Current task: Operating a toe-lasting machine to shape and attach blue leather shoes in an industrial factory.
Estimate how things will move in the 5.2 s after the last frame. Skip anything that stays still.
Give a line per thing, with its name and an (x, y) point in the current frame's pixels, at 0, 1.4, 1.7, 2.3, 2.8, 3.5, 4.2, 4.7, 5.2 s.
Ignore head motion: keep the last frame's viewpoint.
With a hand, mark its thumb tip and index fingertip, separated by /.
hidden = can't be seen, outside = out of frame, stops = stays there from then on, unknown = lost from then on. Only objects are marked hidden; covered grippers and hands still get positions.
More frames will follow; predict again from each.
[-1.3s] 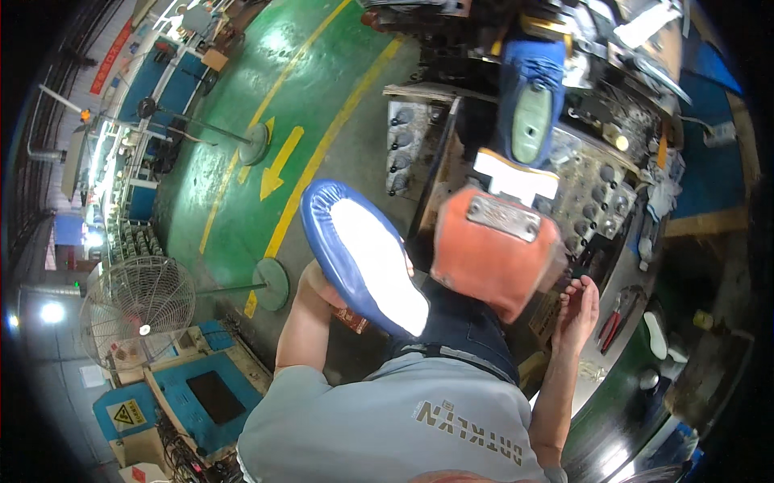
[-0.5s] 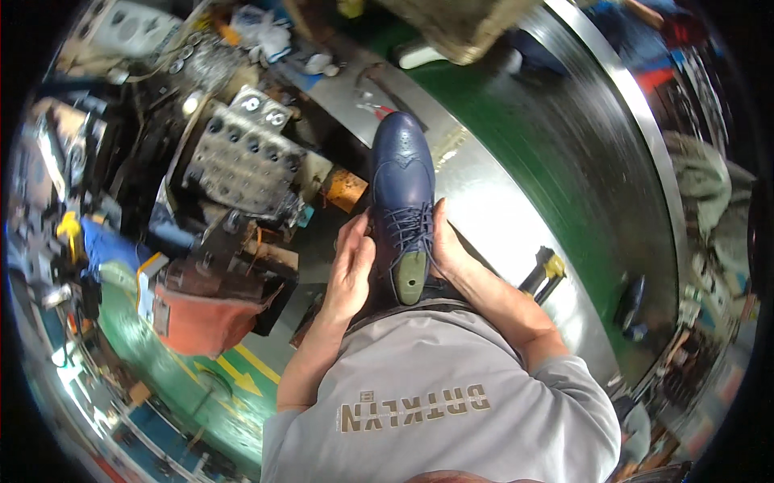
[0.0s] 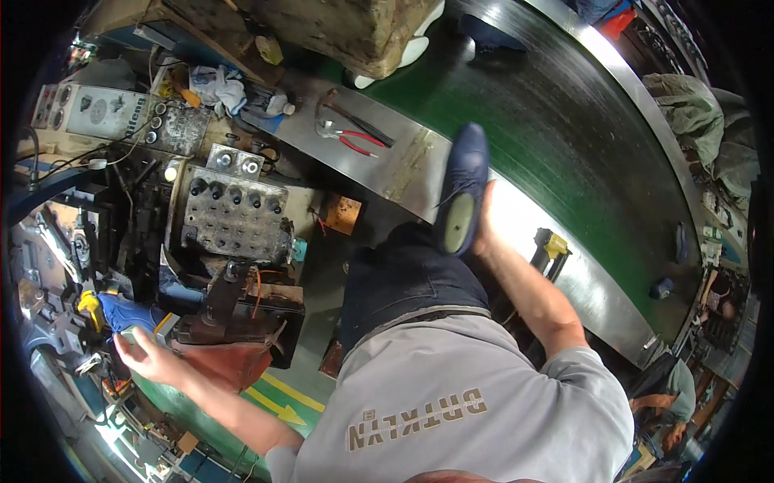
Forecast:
blue leather shoe on a last: (462, 187) (665, 288) stops
blue leather shoe on a last: (127, 314) (144, 376) (187, 348) (439, 189) (576, 177) stops
blue leather shoe upper: hidden hidden hidden hidden (550, 18) (491, 86) (463, 80) (462, 103) (483, 161)
green shoe last with white insole: (393, 60) (393, 60) (393, 60) (393, 60) (393, 60) (393, 60) (397, 76) (465, 89) (440, 185)
left hand: (131, 329)/(119, 333) (163, 415)/(146, 355) (202, 393)/(202, 321) (383, 262)/(380, 237) (428, 241)/(427, 226) (427, 196)/(428, 188) (391, 189)/(394, 182) (407, 214)/(403, 201) (401, 175)/(418, 169)
right hand: (496, 180)/(450, 186) (397, 189)/(392, 191) (350, 226)/(344, 222) (447, 202)/(431, 203) (515, 176)/(509, 180) (477, 111)/(486, 103) (411, 55)/(434, 70) (474, 73)/(484, 63) (544, 139)/(530, 133)

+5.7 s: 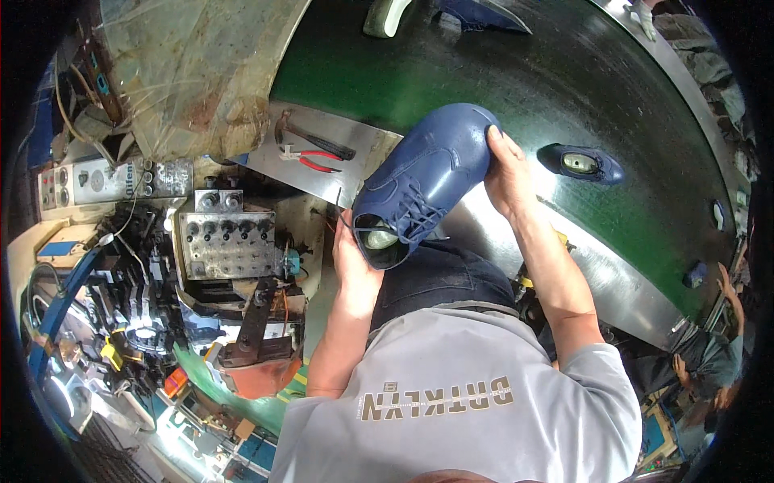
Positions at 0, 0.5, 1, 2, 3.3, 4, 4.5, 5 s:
blue leather shoe upper: (423, 184) (408, 228) (302, 289) (167, 356) (160, 333) (164, 331) stops
green shoe last with white insole: (380, 237) (417, 308) (349, 348) (200, 370) (186, 347) (187, 349) (193, 349) (193, 349)
left hand: (345, 210)/(364, 197) (362, 230)/(398, 235) (284, 283)/(302, 284) (169, 362)/(168, 354) (163, 344)/(164, 332) (165, 347)/(165, 331) (174, 350)/(175, 334) (208, 364)/(209, 350)
right hand: (499, 125)/(476, 121) (421, 138)/(411, 136) (276, 207)/(275, 207) (155, 331)/(168, 335) (152, 311)/(156, 315) (152, 315)/(161, 317) (160, 310)/(167, 304) (220, 210)/(225, 210)

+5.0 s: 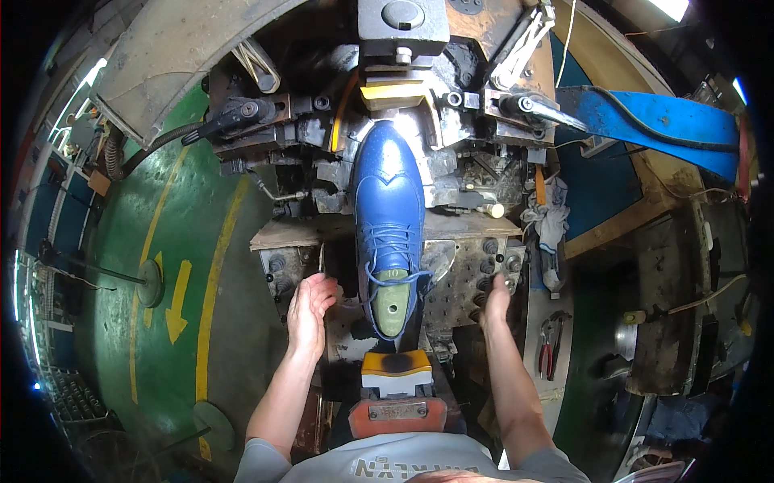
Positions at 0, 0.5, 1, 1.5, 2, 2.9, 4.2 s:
blue leather shoe upper: hidden hidden hidden hidden hidden (625, 425) (589, 426)
left hand: (305, 280)/(323, 274) (348, 237)/(372, 235) (355, 229)/(377, 231) (368, 345)/(380, 348) (395, 388)/(395, 389) (537, 434)/(538, 428) (579, 442)/(578, 431)
right hand: (506, 274)/(496, 271) (436, 249)/(409, 247) (439, 255)/(419, 256) (486, 337)/(472, 341) (468, 380)/(455, 384) (578, 441)/(573, 440) (597, 393)/(592, 399)

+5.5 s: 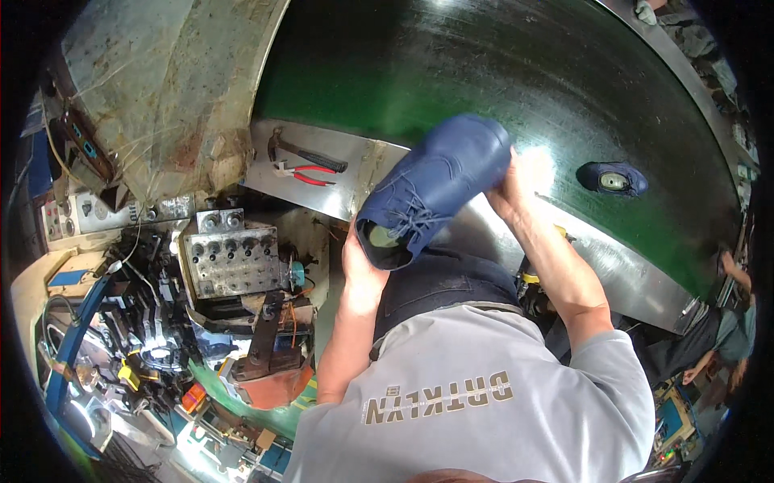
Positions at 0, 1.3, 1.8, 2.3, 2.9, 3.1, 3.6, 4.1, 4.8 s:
blue leather shoe upper: (432, 190) (296, 312) (212, 374) (182, 364) (173, 360) (173, 362) (175, 355) (174, 359) (174, 369)
green shoe last with white insole: (383, 235) (284, 395) (217, 428) (191, 399) (184, 387) (184, 387) (189, 378) (190, 379) (188, 386)
left hand: (360, 216)/(379, 200) (269, 322)/(285, 326) (206, 389)/(207, 378) (181, 376)/(180, 368) (174, 368)/(174, 358) (175, 369)/(175, 359) (180, 362)/(179, 353) (182, 363)/(179, 349) (192, 374)/(192, 359)
right hand: (498, 136)/(485, 131) (232, 257)/(238, 263) (166, 347)/(178, 350) (170, 345)/(176, 348) (164, 337)/(169, 338) (164, 337)/(169, 339) (167, 329)/(172, 332) (165, 336)/(172, 338) (178, 317)/(179, 302)

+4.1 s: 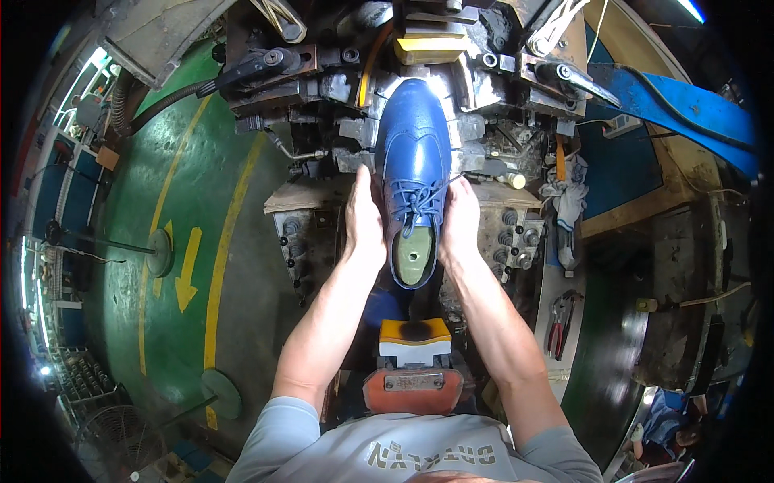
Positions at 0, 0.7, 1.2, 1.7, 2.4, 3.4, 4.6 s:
blue leather shoe upper: (385, 304) (385, 304) (385, 304) (385, 304) (347, 333) (581, 434) (563, 425)
green shoe last with white insole: hidden hidden hidden hidden hidden (505, 452) (551, 407)
left hand: (365, 168)/(394, 166) (346, 194)/(368, 191) (316, 258)/(329, 250) (363, 326)/(360, 318) (374, 349)/(364, 318) (522, 432)/(524, 397) (476, 253)/(442, 220)
right hand: (456, 166)/(438, 172) (477, 202)/(477, 192) (527, 248)/(526, 244) (511, 294)/(509, 286) (497, 323)/(493, 317) (560, 399)/(530, 386) (563, 411)/(553, 398)

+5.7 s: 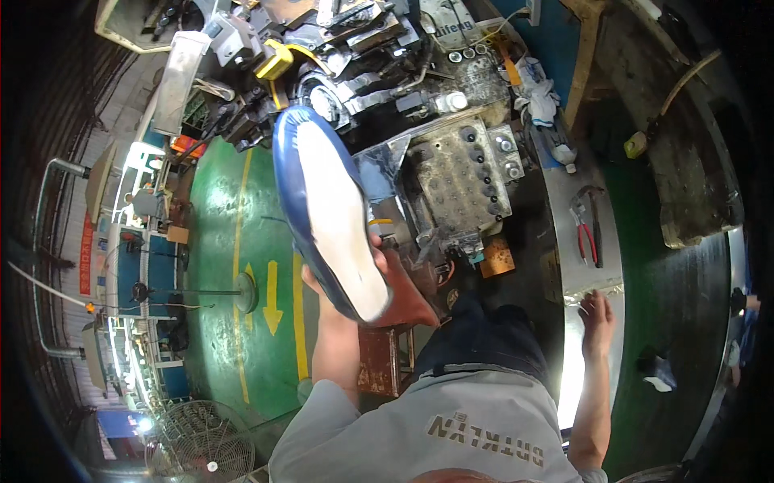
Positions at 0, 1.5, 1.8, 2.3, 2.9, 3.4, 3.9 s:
blue leather shoe upper: (331, 215) (663, 345) stops
left hand: (297, 268)/(355, 217) (523, 340)/(534, 322) (529, 344)/(544, 325) (504, 382)/(522, 375) (520, 366)/(540, 352) (521, 370)/(525, 359) (517, 359)/(520, 353)
right hand: (600, 296)/(594, 290) (527, 327)/(527, 322) (519, 343)/(524, 335) (501, 369)/(504, 367) (500, 344)/(505, 337) (482, 343)/(487, 331) (498, 352)/(500, 345)

